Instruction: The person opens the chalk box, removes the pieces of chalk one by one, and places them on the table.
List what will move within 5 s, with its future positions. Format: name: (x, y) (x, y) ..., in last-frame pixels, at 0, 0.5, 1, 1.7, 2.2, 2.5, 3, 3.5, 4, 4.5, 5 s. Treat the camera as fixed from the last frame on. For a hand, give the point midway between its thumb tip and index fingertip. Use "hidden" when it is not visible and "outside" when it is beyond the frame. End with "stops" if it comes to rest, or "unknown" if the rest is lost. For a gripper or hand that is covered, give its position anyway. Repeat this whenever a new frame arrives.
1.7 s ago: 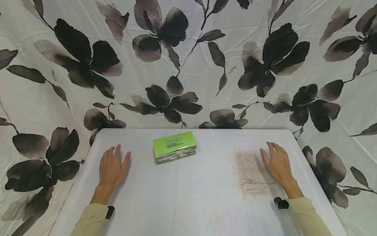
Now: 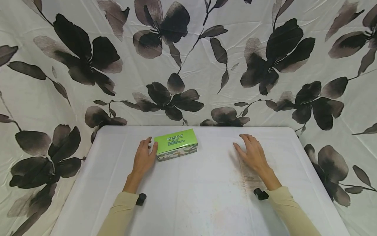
green cardboard chalk box: (176, 145) (178, 145) (184, 146) (193, 148) (197, 150) (197, 151) (198, 153) (198, 157) (198, 160) stops
left hand: (150, 139) (153, 140) (160, 140) (169, 141) (172, 142) (173, 144) (173, 146) (173, 149) (172, 153) (172, 153) (177, 158)
right hand: (231, 140) (222, 138) (214, 139) (208, 139) (209, 141) (211, 142) (211, 144) (212, 147) (212, 151) (212, 151) (198, 155)

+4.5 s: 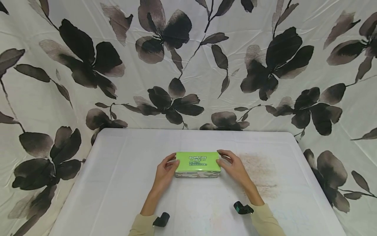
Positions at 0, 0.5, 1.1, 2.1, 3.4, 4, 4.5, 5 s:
left hand: (172, 156) (177, 161) stops
right hand: (212, 155) (198, 159) (193, 162) (193, 161) (212, 154) (212, 147) stops

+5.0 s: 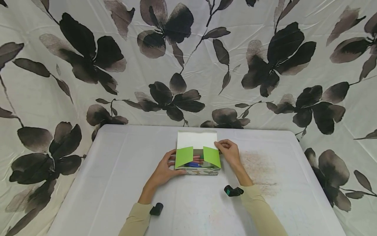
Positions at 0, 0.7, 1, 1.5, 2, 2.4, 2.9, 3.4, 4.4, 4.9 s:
left hand: (177, 160) (177, 161) (176, 159) (176, 158) (176, 161) (172, 161) (168, 164) (169, 167) (169, 169) (170, 165)
right hand: (210, 143) (211, 146) (213, 145) (212, 151) (208, 162) (214, 161) (219, 163) (218, 167) (216, 170) (216, 170)

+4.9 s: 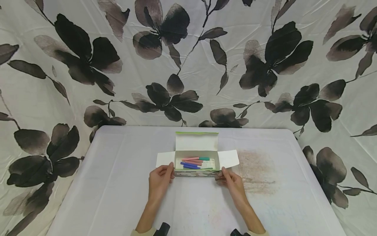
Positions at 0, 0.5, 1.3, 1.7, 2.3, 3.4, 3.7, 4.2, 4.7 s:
pink chalk stick: (194, 163) (194, 163) (194, 163) (194, 163) (194, 163) (201, 156) (208, 150) (225, 142) (239, 144)
left hand: (169, 166) (178, 170) stops
right hand: (214, 170) (207, 171) (194, 153) (189, 158) (190, 164) (197, 158) (204, 153) (219, 144) (234, 145)

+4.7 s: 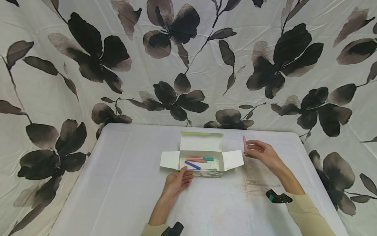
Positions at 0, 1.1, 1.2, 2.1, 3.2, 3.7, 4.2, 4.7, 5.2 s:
pink chalk stick: (245, 145) (249, 162) stops
right hand: (240, 146) (244, 163) (244, 163) (237, 145) (203, 155) (194, 163) (189, 165) (188, 167) (194, 161)

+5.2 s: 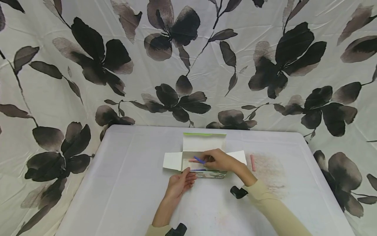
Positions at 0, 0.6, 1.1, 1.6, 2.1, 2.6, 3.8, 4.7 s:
blue chalk stick: (200, 161) (217, 150) (232, 143) (249, 142) (259, 153) (259, 161) (259, 163) hidden
right hand: (197, 162) (212, 154) (227, 147) (243, 146) (252, 155) (252, 163) (244, 146) (214, 146)

